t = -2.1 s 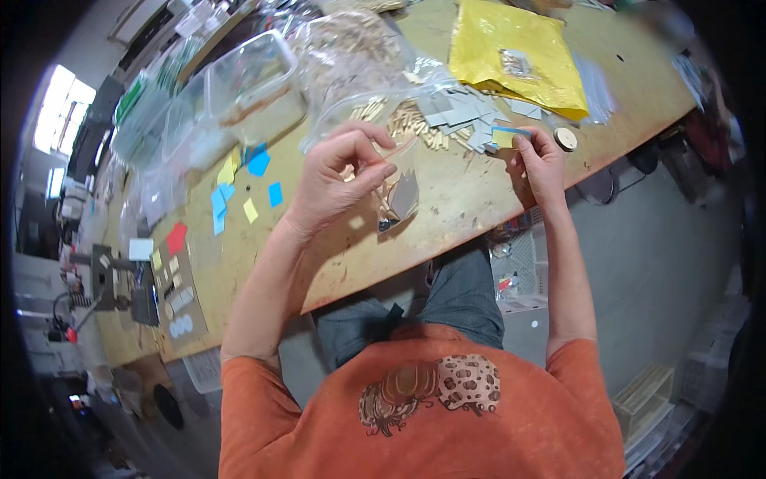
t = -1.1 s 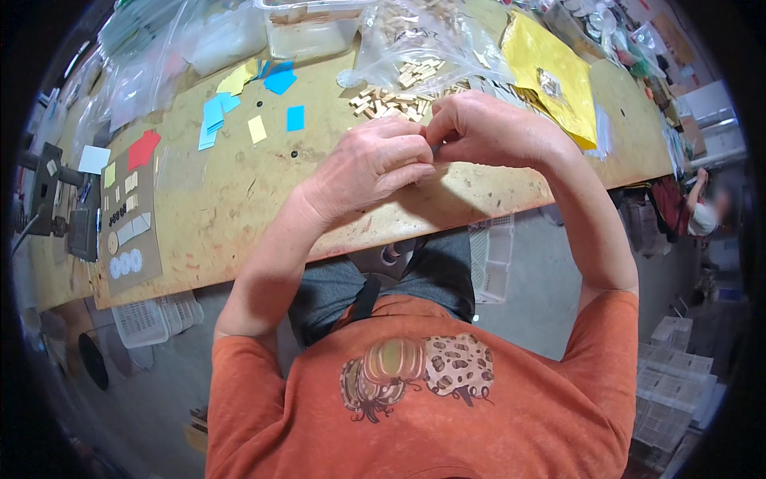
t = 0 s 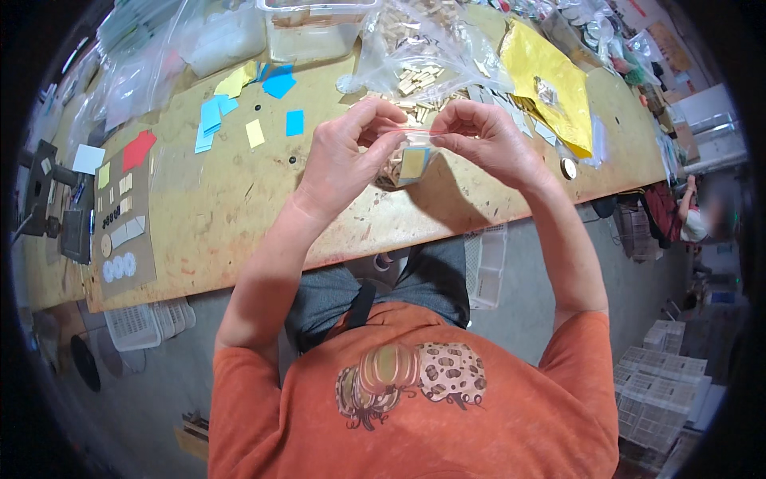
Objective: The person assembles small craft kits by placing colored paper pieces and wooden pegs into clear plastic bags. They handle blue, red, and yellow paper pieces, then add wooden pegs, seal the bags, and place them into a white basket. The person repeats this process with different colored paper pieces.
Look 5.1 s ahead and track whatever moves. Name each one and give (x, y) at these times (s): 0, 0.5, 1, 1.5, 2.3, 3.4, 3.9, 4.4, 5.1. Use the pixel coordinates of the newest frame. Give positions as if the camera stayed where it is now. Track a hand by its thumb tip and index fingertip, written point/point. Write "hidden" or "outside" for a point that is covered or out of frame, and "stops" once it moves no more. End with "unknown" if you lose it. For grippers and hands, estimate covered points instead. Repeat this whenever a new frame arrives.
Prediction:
small clear zip bag of kit parts: (405, 160) (405, 157) (417, 185) (457, 181) (471, 232) (516, 275) hidden hidden hidden
stack of blue and yellow paper pieces: (413, 163) (408, 162) (420, 189) (463, 192) (470, 252) hidden hidden hidden hidden
left hand: (402, 135)/(401, 123) (396, 133)/(395, 114) (406, 164)/(402, 162) (404, 151)/(410, 159) (400, 134)/(413, 142) (420, 211)/(426, 203) (357, 217)/(352, 214) outside/(372, 463) (207, 117)/(202, 102)
right hand: (435, 138)/(435, 138) (432, 132)/(425, 132) (447, 164)/(440, 161) (507, 210)/(499, 212) (476, 224)/(462, 208) (524, 264)/(515, 280) (466, 262)/(465, 267) (272, 155)/(273, 169) (277, 103)/(265, 111)

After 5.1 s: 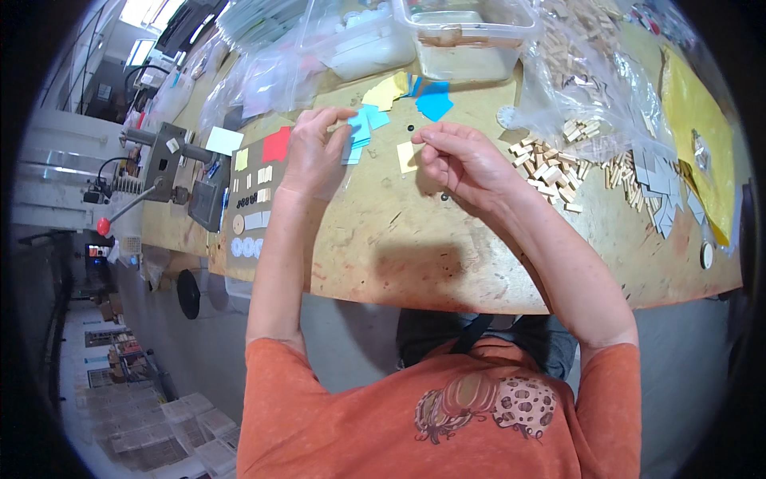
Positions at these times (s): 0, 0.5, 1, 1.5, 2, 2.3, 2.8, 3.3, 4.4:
bunch of light blue paper pieces: hidden (352, 137) (418, 143) (471, 140) (457, 157) (448, 168) stops
left hand: (354, 129)/(348, 112) (354, 137)/(354, 128) (399, 150)/(402, 143) (358, 140)/(356, 124) (342, 124)/(343, 119) (426, 169)/(429, 161) (358, 139)/(355, 127) (351, 134)/(348, 129) (351, 133)/(352, 127)
right hand: (430, 132)/(417, 139) (431, 132)/(418, 134) (430, 124)/(410, 135) (469, 100)/(449, 92) (447, 118)/(428, 115) (434, 126)/(413, 132) (432, 133)/(416, 121) stops

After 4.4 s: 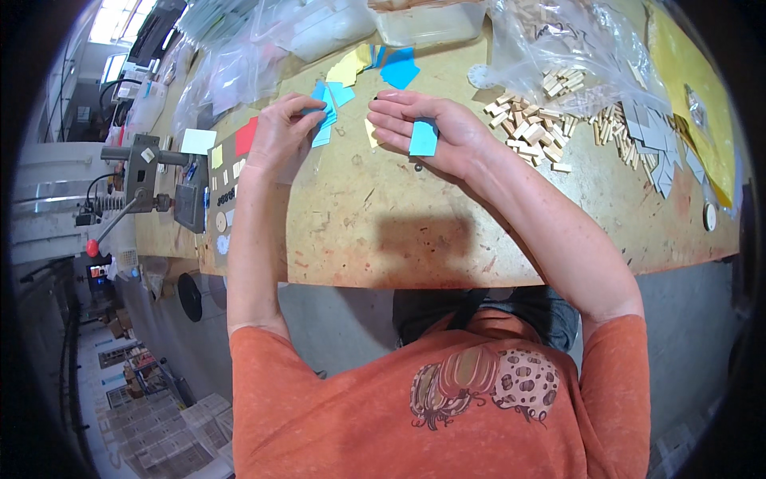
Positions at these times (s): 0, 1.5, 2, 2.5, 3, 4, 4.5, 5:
left hand: (319, 114)/(320, 108) (326, 113)/(319, 107) (318, 107)/(314, 109) (312, 104)/(309, 101) (326, 108)/(310, 103) (318, 107)/(306, 101) (309, 99)/(298, 99) (418, 161)/(413, 135)

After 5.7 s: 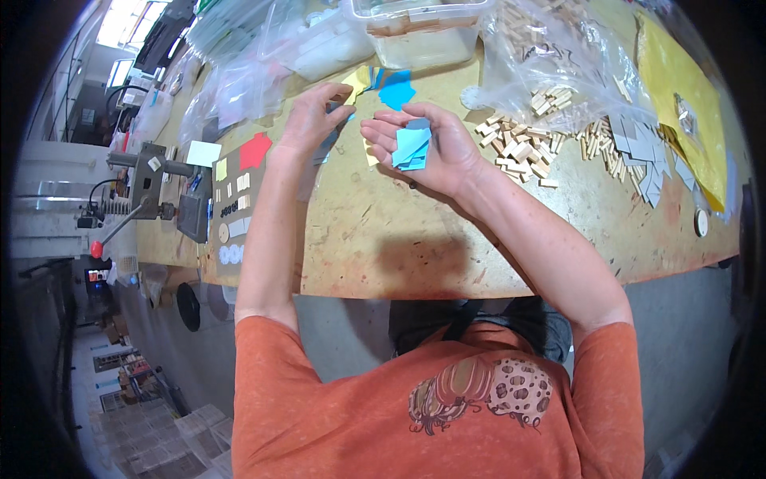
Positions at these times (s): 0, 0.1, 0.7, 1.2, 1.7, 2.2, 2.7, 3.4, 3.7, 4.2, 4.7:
bunch of light blue paper pieces: (412, 146) (409, 149) (410, 152) (410, 152) (433, 120) (414, 145) (403, 155) (415, 145) (426, 132) (411, 165) (416, 166)
small bunch of yellow paper pieces: (348, 91) (348, 91) (348, 87) (346, 88) (347, 87) (384, 118) (387, 128) (414, 138) (425, 126) (409, 157) (412, 158)
thin stack of yellow paper rectangles: (370, 152) (370, 152) (370, 152) (370, 152) (370, 152) (370, 152) (370, 152) (370, 152) (371, 148) (368, 128) (372, 139)
left hand: (349, 106)/(349, 90) (346, 102)/(346, 91) (348, 97)/(345, 85) (338, 95)/(343, 77) (341, 92)/(345, 73) (367, 111)/(363, 106) (383, 130)/(387, 124) (365, 141)/(358, 124) (372, 157)/(363, 141) (377, 142)/(364, 116) (372, 140)/(364, 145)
right hand: (401, 114)/(382, 115) (397, 118)/(380, 117) (396, 122)/(381, 117) (395, 121)/(381, 118) (424, 87)/(408, 82) (403, 100)/(388, 106) (400, 104)/(385, 118) (412, 97)/(392, 98) (420, 93)/(405, 87) (384, 118)/(381, 126) (384, 124)/(383, 131)

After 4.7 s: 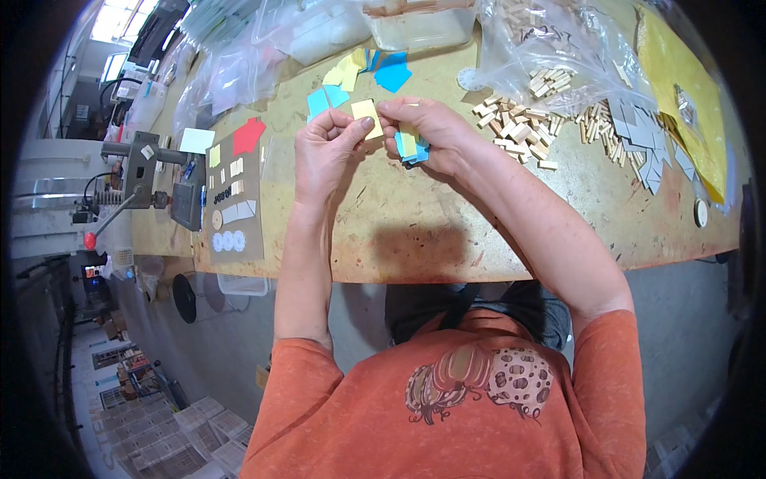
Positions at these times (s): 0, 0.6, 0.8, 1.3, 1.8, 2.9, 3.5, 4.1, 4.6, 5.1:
bunch of light blue paper pieces: (412, 147) (408, 134) (411, 132) (408, 136) (378, 150) (453, 191) (522, 191) (576, 218) (651, 189) (652, 195)
small bunch of yellow paper pieces: (408, 140) (404, 123) (406, 119) (402, 121) (378, 137) (460, 186) (534, 175) (578, 215) (653, 191) (654, 198)
thin stack of yellow paper rectangles: (367, 120) (361, 120) (378, 117) (399, 125) (371, 144) (455, 197) (535, 183) (583, 222) (660, 195) (662, 202)
left hand: (368, 121)/(359, 126) (361, 119)/(366, 117) (379, 122)/(379, 117) (391, 116)/(376, 108) (374, 148)/(375, 137) (457, 196)/(441, 177) (510, 213)/(507, 179) (552, 225)/(572, 195) (685, 145)/(685, 138) (686, 99)/(678, 92)
right hand: (380, 105)/(379, 113) (404, 77)/(375, 93) (408, 72)/(369, 92) (401, 71)/(364, 90) (367, 124)/(342, 101) (456, 153)/(435, 139) (525, 170)/(491, 161) (571, 223)/(565, 213) (654, 199)/(655, 192) (652, 204)/(656, 198)

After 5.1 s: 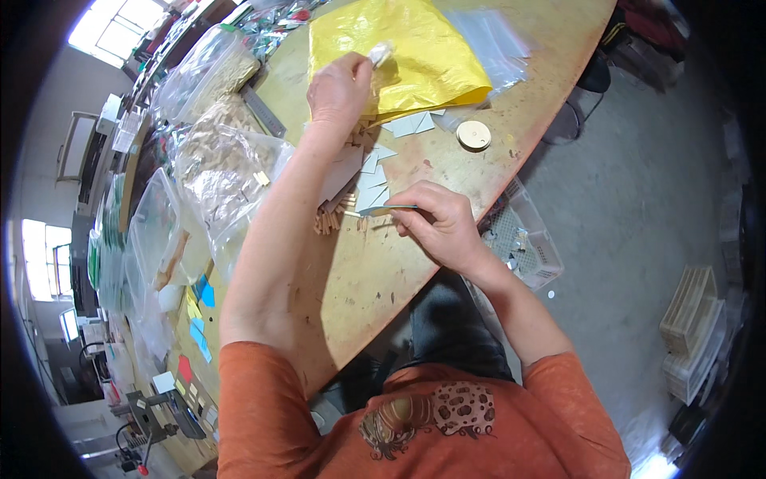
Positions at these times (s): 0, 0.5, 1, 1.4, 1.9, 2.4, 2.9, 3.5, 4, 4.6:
small clear zip bag of kit parts: (377, 56) (284, 259) (277, 365) (285, 378) (264, 377) (264, 368) (267, 366) (268, 366) (267, 370) (261, 374)
bunch of light blue paper pieces: (385, 210) (386, 216) (291, 372) (296, 382) (277, 371) (238, 340) (238, 348) (264, 353) (268, 358) (258, 355)
small bunch of yellow paper pieces: (390, 208) (394, 213) hidden hidden hidden (237, 336) (237, 345) (262, 349) (266, 354) (257, 354)
thin stack of yellow paper rectangles: (390, 208) (394, 213) hidden hidden hidden (238, 336) (239, 346) (263, 350) (268, 356) (259, 356)
left hand: (368, 66)/(365, 67) (269, 254)/(266, 256) (271, 347)/(267, 349) (277, 360)/(274, 360) (260, 378)/(251, 371) (264, 369)/(258, 367) (263, 362)/(253, 363) (264, 361)/(254, 362) (261, 359)/(252, 360) (256, 362)/(245, 363)
right hand: (395, 213)/(391, 207) (391, 224)/(383, 216) (302, 364)/(290, 363) (300, 372)/(290, 370) (289, 370)/(281, 369) (237, 340)/(238, 330) (232, 343)/(233, 337) (259, 351)/(257, 340) (265, 356)/(265, 345) (253, 353)/(263, 348)

